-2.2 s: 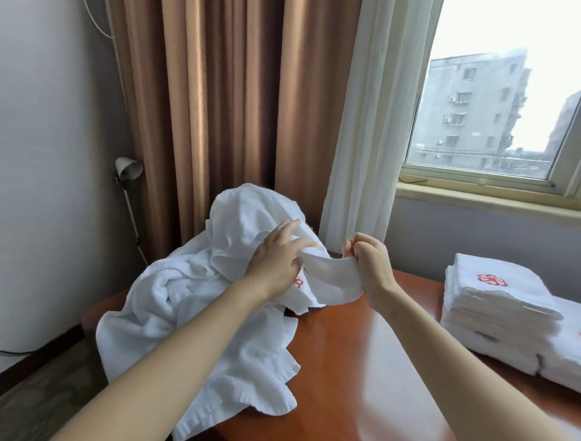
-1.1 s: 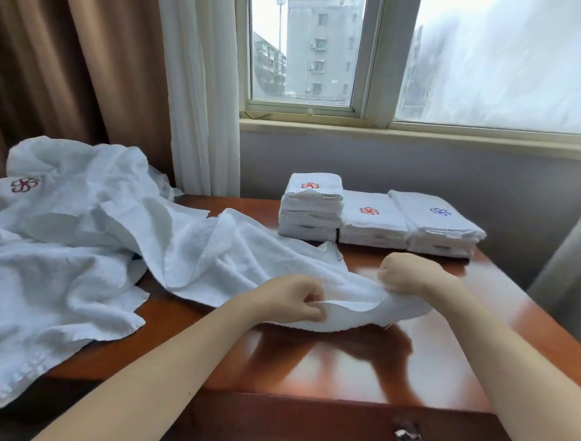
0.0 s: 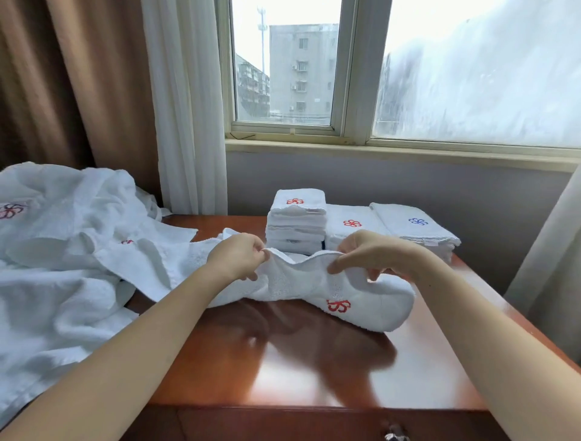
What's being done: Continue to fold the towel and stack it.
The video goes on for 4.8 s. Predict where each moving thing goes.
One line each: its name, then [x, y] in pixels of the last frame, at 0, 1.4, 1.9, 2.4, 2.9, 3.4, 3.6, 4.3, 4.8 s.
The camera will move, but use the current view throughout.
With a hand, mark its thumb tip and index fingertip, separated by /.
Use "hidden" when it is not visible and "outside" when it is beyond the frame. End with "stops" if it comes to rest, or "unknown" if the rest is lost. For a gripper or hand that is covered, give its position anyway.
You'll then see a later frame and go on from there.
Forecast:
white towel with red flower logo: [263, 284] [277, 305] [274, 264] [281, 264] [276, 279] [283, 283] [283, 287] [312, 305] [332, 327]
left hand: [264, 250]/[264, 258] [323, 251]/[326, 247] [372, 223]/[370, 225] [380, 225]/[379, 225] [375, 255]/[376, 254] [385, 278]/[383, 277] [385, 288]/[388, 279] [432, 302]/[425, 300] [307, 269]/[319, 271]
right hand: [330, 271]/[346, 263] [351, 266]/[352, 263] [453, 224]/[455, 216] [447, 227]/[449, 223] [450, 263]/[445, 259] [439, 276]/[422, 265] [399, 296]/[398, 283] [458, 301]/[444, 287] [341, 278]/[333, 258]

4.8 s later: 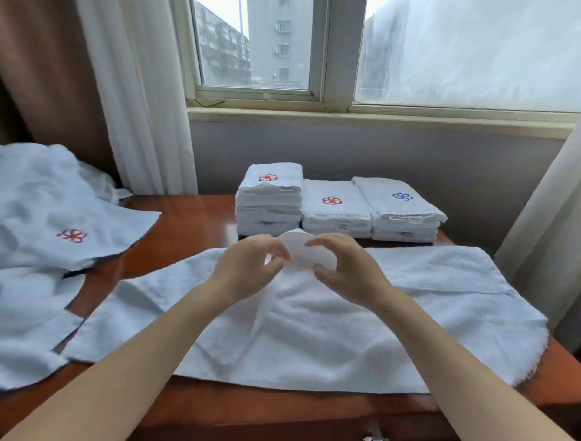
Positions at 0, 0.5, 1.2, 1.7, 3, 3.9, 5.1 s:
white towel with red flower logo: [304, 323] [324, 288] [292, 310] [293, 283] [292, 320] [290, 339] [300, 312]
left hand: [276, 258]/[289, 260] [181, 300]/[209, 308] [149, 203]/[156, 223] [118, 202]/[140, 213] [248, 261]/[248, 243] [231, 282]/[224, 282] [151, 270]/[152, 258]
right hand: [314, 266]/[305, 244] [240, 344]/[215, 333] [233, 176]/[240, 180] [144, 225]/[151, 225] [273, 268]/[281, 245] [274, 286]/[264, 286] [178, 291]/[180, 265]

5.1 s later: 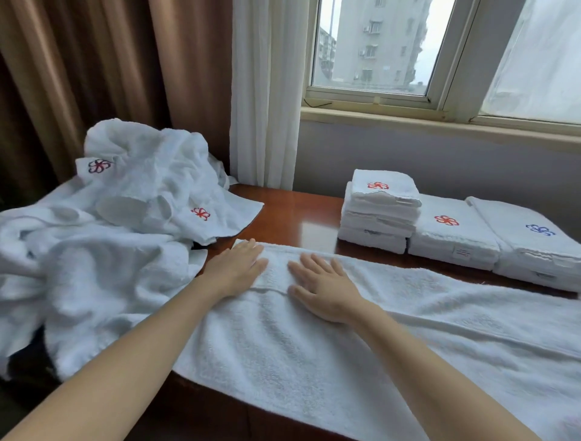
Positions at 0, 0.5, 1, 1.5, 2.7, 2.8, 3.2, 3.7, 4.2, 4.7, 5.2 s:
white towel with red flower logo: [409, 336] [394, 350] [363, 308] [385, 315] [398, 327] [404, 305] [411, 286] [399, 283] [379, 284] [472, 318] [444, 315]
left hand: [264, 257]/[262, 246] [347, 257]/[341, 243] [504, 308]/[501, 293] [534, 331]/[507, 290] outside [578, 344]/[561, 347] [529, 273]/[514, 276] [509, 281]/[496, 280] [494, 291]/[476, 262] [360, 317]/[344, 287] [273, 290]/[278, 287]
right hand: [290, 284]/[290, 259] [405, 267]/[390, 252] [573, 320]/[566, 303] [577, 323]/outside outside outside outside outside [545, 309]/[530, 290] [385, 301]/[371, 280] [345, 282]/[340, 281]

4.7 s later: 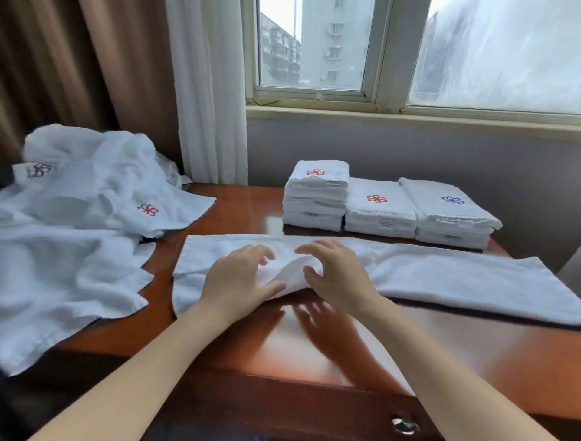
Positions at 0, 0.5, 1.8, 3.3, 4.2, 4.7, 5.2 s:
white towel with red flower logo: [377, 271] [352, 270] [347, 265] [341, 271] [331, 273] stops
left hand: [286, 283]/[273, 259] [207, 267]/[211, 264] [178, 237]/[187, 208] [328, 243]/[337, 228] [297, 254]/[288, 237] [215, 248]/[202, 235] [203, 250]/[174, 236]
right hand: [308, 267]/[296, 250] [271, 253]/[269, 254] [282, 234]/[283, 231] [357, 247]/[356, 229] [336, 252]/[337, 234] [247, 263]/[259, 243] [243, 267]/[257, 242]

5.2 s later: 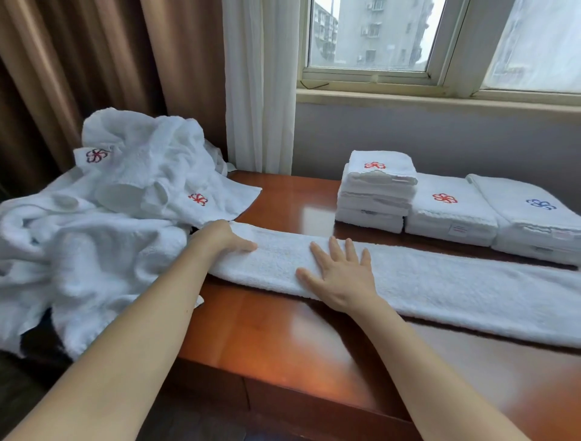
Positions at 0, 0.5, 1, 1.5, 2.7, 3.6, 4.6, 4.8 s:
white towel with red flower logo: [399, 280] [398, 281] [429, 295] [492, 291] [450, 289] [433, 285] [478, 300] [447, 292]
left hand: [256, 246]/[225, 228] [258, 210]/[230, 190] [378, 209]/[377, 208] [389, 218]/[397, 228] [420, 252]/[416, 231] outside/[565, 290] [566, 201]/[577, 226] [482, 178]/[495, 211]
right hand: [300, 268]/[312, 241] [300, 269]/[312, 241] [407, 191]/[381, 193] [413, 265]/[427, 232] [462, 264]/[461, 240] outside [548, 251]/outside [469, 231]/[509, 178]

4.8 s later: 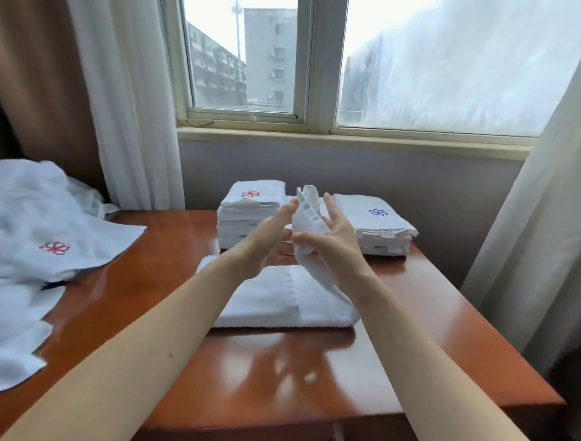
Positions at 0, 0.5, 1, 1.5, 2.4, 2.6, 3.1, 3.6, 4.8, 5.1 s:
white towel with red flower logo: [290, 296] [259, 298] [255, 291] [250, 290] [241, 300] [233, 307] [240, 334] [252, 339] [242, 149] [251, 147]
left hand: [296, 197]/[317, 222] [215, 230]/[231, 254] [209, 252]/[212, 247] [199, 265]/[198, 249] [221, 277]/[225, 259] [215, 286]/[211, 267] [199, 322]/[207, 303] [228, 332]/[236, 318] [211, 152]/[225, 112] [223, 145]/[234, 120]
right hand: [294, 241]/[323, 195] [209, 280]/[232, 231] [245, 265]/[243, 225] [261, 265]/[269, 253] [269, 266]/[265, 256] [267, 282]/[268, 265] [272, 314]/[286, 290] [283, 342]/[286, 293] [274, 159]/[271, 120] [276, 150]/[274, 122]

